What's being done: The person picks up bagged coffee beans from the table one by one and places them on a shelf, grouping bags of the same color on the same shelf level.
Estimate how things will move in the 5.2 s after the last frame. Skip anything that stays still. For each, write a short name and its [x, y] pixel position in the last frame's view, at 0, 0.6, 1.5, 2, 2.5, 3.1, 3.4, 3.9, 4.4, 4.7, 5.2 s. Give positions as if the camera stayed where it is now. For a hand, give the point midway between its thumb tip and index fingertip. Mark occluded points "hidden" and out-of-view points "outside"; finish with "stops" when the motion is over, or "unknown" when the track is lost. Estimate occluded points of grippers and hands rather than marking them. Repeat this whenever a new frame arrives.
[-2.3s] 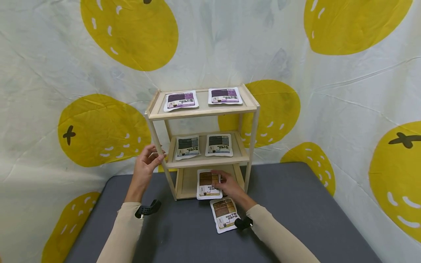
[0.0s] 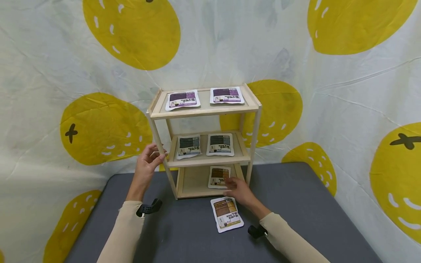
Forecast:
brown and white coffee bag: [227, 214] [227, 214] [226, 215] [224, 218] [224, 219] [220, 218] [218, 215] [215, 208] [212, 202] [211, 199] [205, 191]
right hand: [228, 188] [231, 198] [232, 206] [229, 212] [229, 213] [226, 213] [225, 210] [224, 204] [222, 200] [220, 196] [215, 190]

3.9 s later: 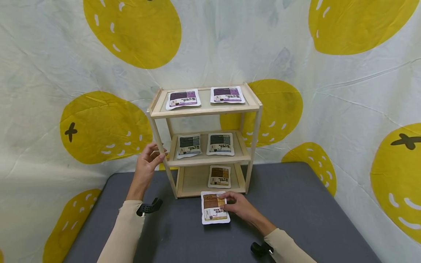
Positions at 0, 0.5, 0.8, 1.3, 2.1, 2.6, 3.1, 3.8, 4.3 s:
brown and white coffee bag: [215, 207] [212, 201] [211, 199] [205, 190] [200, 181] [198, 178] [197, 176] [195, 178] [194, 178]
right hand: [224, 204] [222, 200] [220, 196] [215, 189] [211, 180] [208, 176] stops

